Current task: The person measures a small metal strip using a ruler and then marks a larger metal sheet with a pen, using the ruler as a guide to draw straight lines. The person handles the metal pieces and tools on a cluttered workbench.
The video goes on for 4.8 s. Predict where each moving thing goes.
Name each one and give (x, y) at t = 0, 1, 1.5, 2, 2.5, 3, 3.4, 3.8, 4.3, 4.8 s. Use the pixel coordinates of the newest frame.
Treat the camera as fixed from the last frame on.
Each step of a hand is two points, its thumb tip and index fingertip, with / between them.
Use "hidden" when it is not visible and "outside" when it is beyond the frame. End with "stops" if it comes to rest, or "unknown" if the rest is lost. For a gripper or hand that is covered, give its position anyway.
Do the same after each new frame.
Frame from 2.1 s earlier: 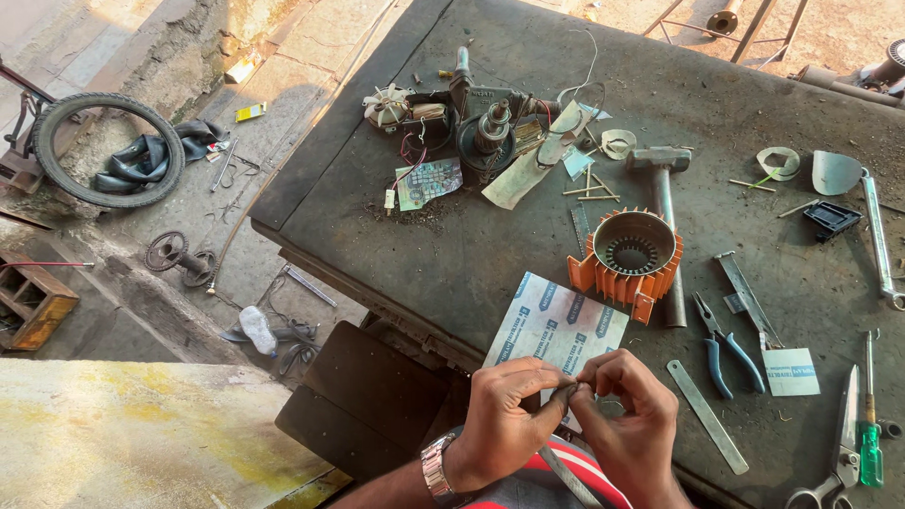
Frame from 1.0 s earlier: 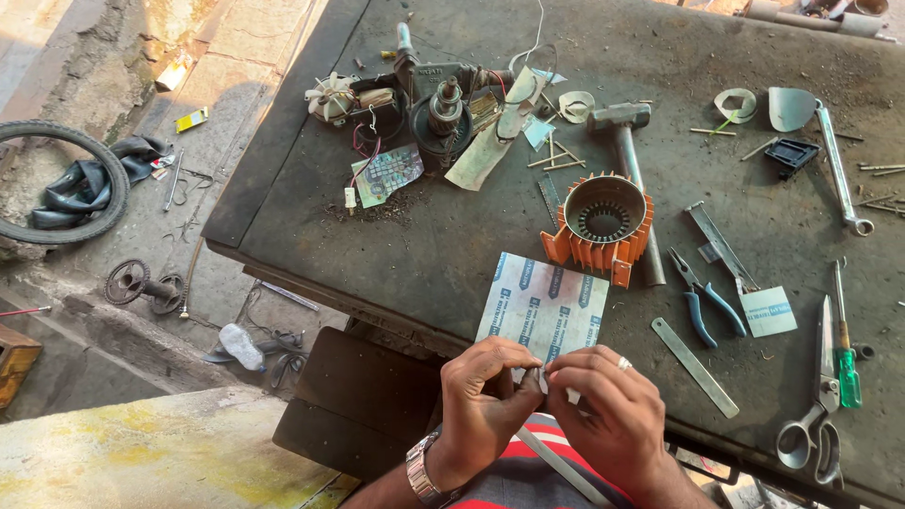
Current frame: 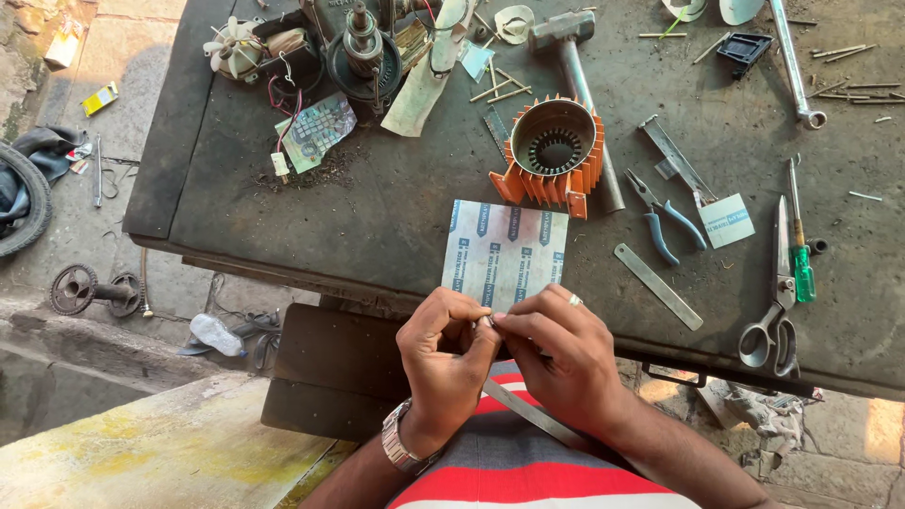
long steel ruler: (532, 414) (530, 413) (537, 416) (543, 423) (537, 418) (529, 399) (531, 397) (517, 393) (527, 406) (531, 416)
small folded strip: (488, 321) (503, 306) (513, 307) (519, 321) (514, 322) (507, 304) (502, 297) (513, 312) (498, 316) (505, 314)
left hand: (488, 319)/(484, 318) (493, 312)/(493, 307) (506, 317)/(503, 306) (518, 332)/(513, 323) (505, 330)/(503, 323) (499, 313)/(497, 299) (503, 300)/(495, 298) (485, 296)/(487, 293) (492, 312)/(492, 304) (497, 319)/(494, 309)
right hand: (503, 330)/(502, 318) (511, 315)/(513, 303) (523, 310)/(523, 298) (535, 323)/(538, 315) (530, 339)/(531, 311) (512, 308)/(514, 292) (511, 310)/(509, 297) (508, 318)/(514, 315) (502, 326)/(505, 314) (513, 319)/(510, 302)

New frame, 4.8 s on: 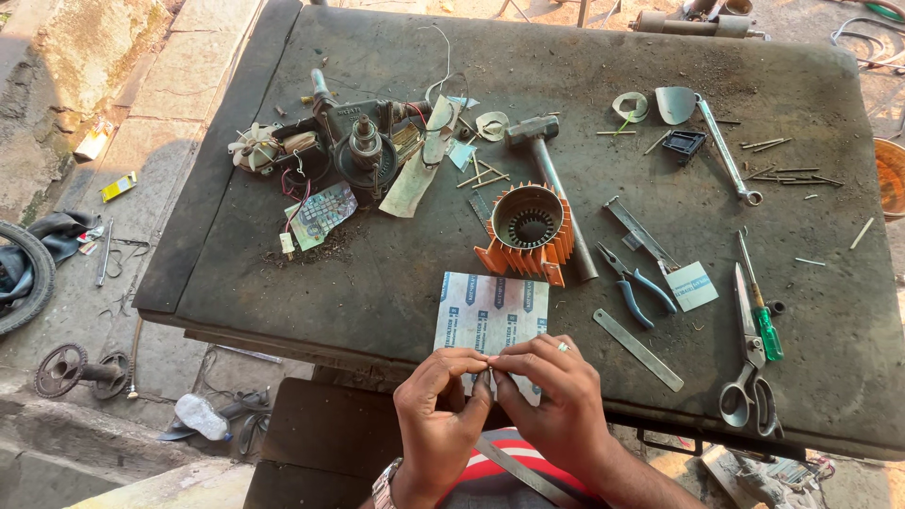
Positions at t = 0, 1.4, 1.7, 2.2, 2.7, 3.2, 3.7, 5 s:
long steel ruler: (519, 471) (531, 485) (513, 443) (533, 450) (540, 436) (546, 421) (541, 415) (531, 408)
small folded strip: (491, 372) (492, 379) (516, 402) (525, 383) (530, 369) (529, 363) (517, 358) (501, 349)
left hand: (484, 378)/(481, 367) (486, 389)/(481, 388) (460, 424)/(467, 390) (483, 401)/(476, 374) (502, 404)/(480, 351) (503, 402)/(486, 341) (501, 397)/(486, 341) (489, 388)/(476, 337)
right hand: (499, 377)/(495, 360) (503, 393)/(503, 380) (535, 402)/(531, 392) (542, 387)/(542, 379) (544, 387)/(544, 362) (545, 375)/(545, 362) (534, 374)/(532, 356) (516, 369)/(515, 347)

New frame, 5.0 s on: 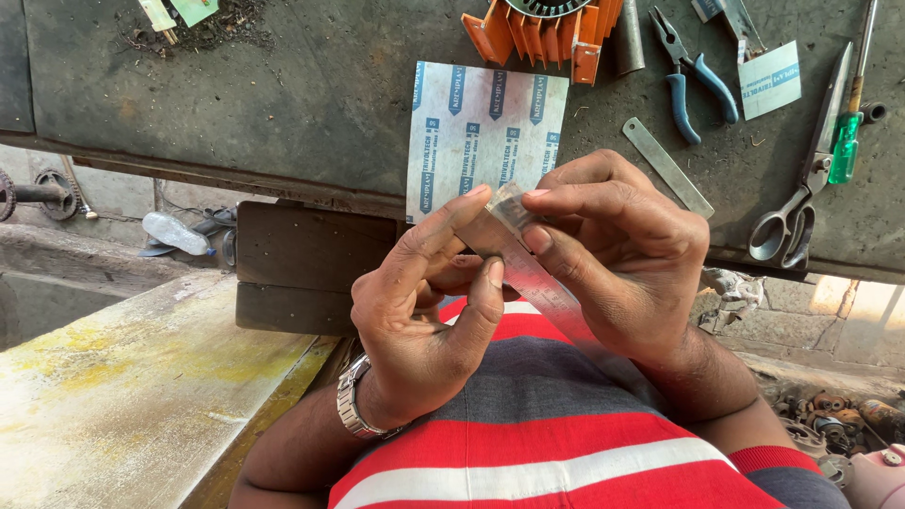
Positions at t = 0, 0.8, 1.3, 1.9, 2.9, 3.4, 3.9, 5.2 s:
long steel ruler: (554, 300) (545, 301) (541, 302) (542, 301) (322, 123) (322, 125) (328, 142) (329, 125)
small folded strip: (512, 208) (499, 210) (498, 213) (499, 214) (483, 161) (461, 150) (461, 149) (636, 204)
square sheet with blue print: (486, 143) (486, 143) (486, 143) (486, 143) (486, 143) (486, 143) (486, 143) (106, 156)
left hand: (490, 264)/(471, 191) (479, 265)/(461, 192) (481, 269)/(459, 197) (474, 262)/(452, 191) outside (332, 35)/outside (339, 85)/(338, 27) (111, 91)/(112, 65)
right hand: (533, 238)/(535, 205) (523, 241)/(524, 208) (523, 243)/(523, 210) (535, 235)/(533, 203) (480, 152)/(474, 137) (459, 142)/(456, 123) (458, 156)/(460, 136) (625, 215)/(621, 200)

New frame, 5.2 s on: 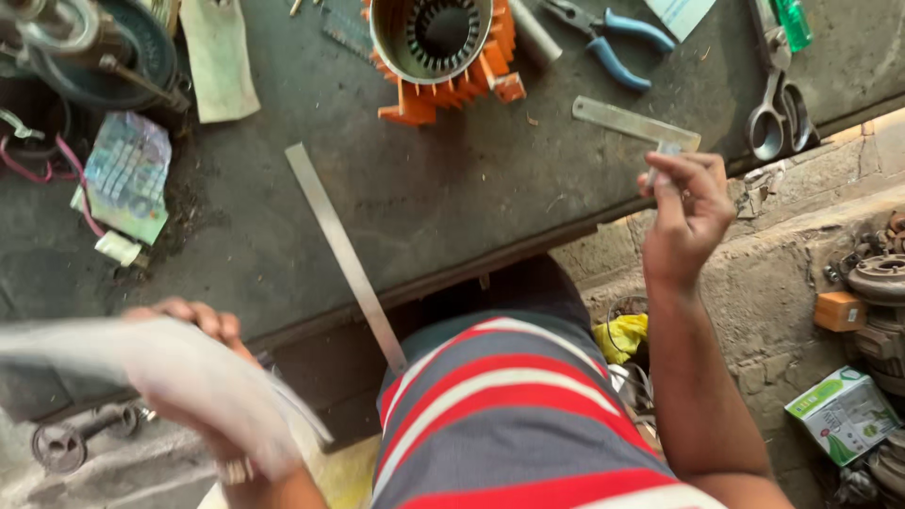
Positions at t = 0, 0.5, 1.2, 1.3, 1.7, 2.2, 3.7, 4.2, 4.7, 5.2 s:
small folded strip: (666, 153) (690, 112) hidden hidden hidden (490, 116) hidden hidden (813, 77) hidden
square sheet with blue print: (177, 375) (287, 347) (474, 249) (469, 243) (384, 217) (356, 260) (433, 161) (451, 157) (468, 145) (521, 130)
orange finned motor housing: (443, 45) (443, 45) (456, 15) (457, 16) outside outside stops
short steel ruler: (635, 124) (635, 124) (635, 124) (635, 124) (635, 124) (635, 124) (744, 108) (744, 82) (744, 55) (718, 51)
left hand: (158, 320)/(149, 297) (276, 301)/(293, 266) (420, 108)/(400, 84) (418, 104)/(406, 91) (331, 81)/(320, 75) (215, 149)/(270, 173) (440, 273)/(449, 209) (448, 255)/(464, 213) (448, 226)/(412, 177) (562, 188)/(508, 141)
right hand: (660, 168)/(649, 157) (688, 147)/(687, 144) outside outside outside (466, 122)/(476, 132) (718, 116)/(735, 105) (803, 121)/(821, 120) (750, 57)/(761, 46) outside

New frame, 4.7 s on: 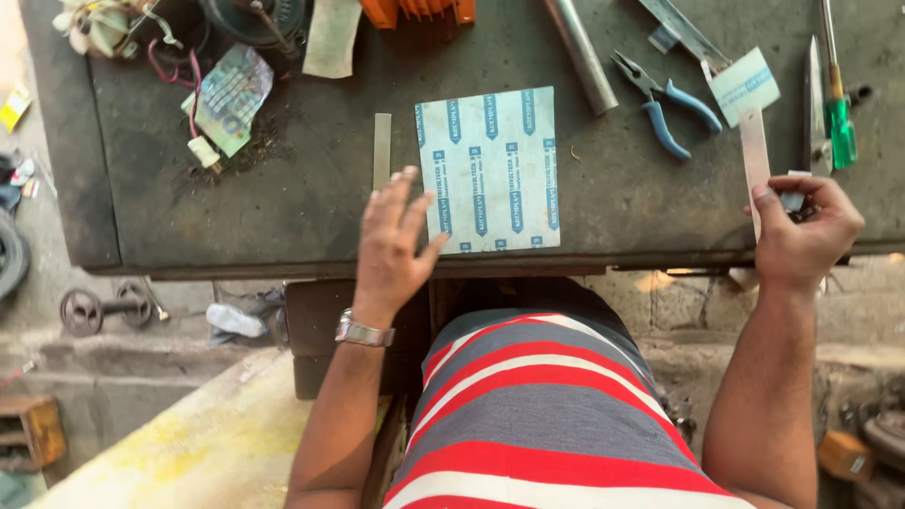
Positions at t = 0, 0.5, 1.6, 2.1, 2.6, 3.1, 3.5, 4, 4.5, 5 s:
long steel ruler: (382, 167) (382, 167) (382, 167) (382, 167) (398, 184) (403, 187) (556, 151) (575, 149) (586, 147) (586, 153)
small folded strip: (792, 202) hidden (611, 169) (637, 171) (685, 169) (698, 166) stops
square sheet with blue print: (488, 170) (539, 171) (496, 182) stops
short steel ruler: (756, 167) (738, 161) stops
left hand: (450, 233)/(432, 182) (557, 232)/(523, 177) (442, 209)/(447, 184) (444, 203)/(446, 190) (405, 195)/(381, 170) (409, 149)/(399, 147) (559, 115)/(533, 69) (579, 243)/(561, 119) (585, 257)/(572, 126) (579, 233)/(559, 129)
right hand: (755, 169)/(767, 163) (823, 128)/(815, 116) (614, 158)/(605, 145) (640, 173)/(645, 162) (689, 185)/(697, 178) (756, 183)/(762, 170) (718, 159)/(723, 142) outside outside (789, 80)/(807, 52)

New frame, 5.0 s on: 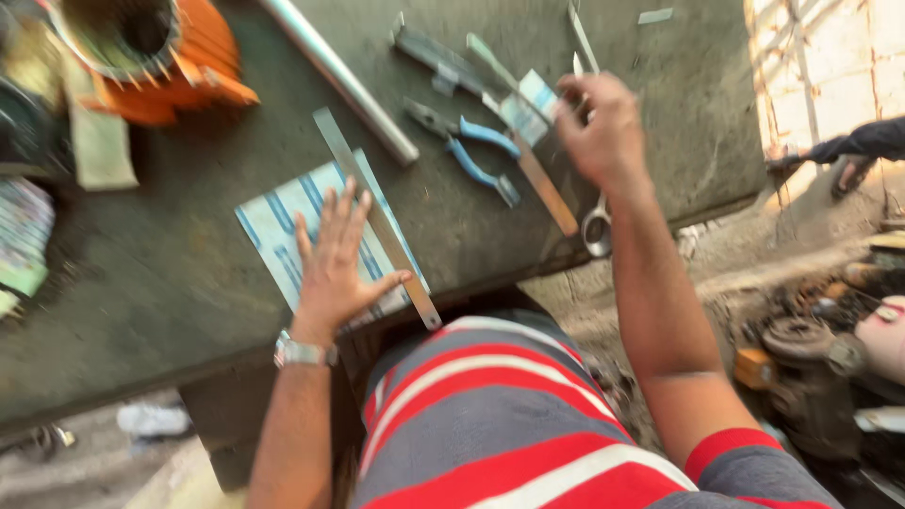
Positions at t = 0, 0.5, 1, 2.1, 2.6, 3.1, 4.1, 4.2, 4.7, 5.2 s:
long steel ruler: (378, 219) (367, 227) (367, 227) (385, 195) (365, 203) (357, 225) (347, 234) (350, 233) (375, 235) (382, 236)
pale green pen: (509, 78) (531, 54) (447, 343) (581, 201) (517, 247) (484, 307) (486, 324) (496, 317) (478, 322) (477, 323)
left hand: (417, 279)/(366, 188) (372, 251)/(372, 225) (503, 284)/(506, 273) (435, 272)/(371, 151) (427, 288)/(374, 170) (424, 297)/(366, 184) (402, 291)/(348, 197) (407, 291)/(353, 194) (433, 290)/(375, 184) (436, 294)/(375, 185)
right hand: (550, 104)/(557, 78) (498, 105)/(493, 102) (417, 348)/(377, 303) (519, 156)/(512, 139) (468, 215)/(459, 200) (446, 269)/(442, 256) (440, 297)/(438, 289) (452, 284)/(450, 276) (438, 300)/(441, 293) (436, 295)/(440, 289)

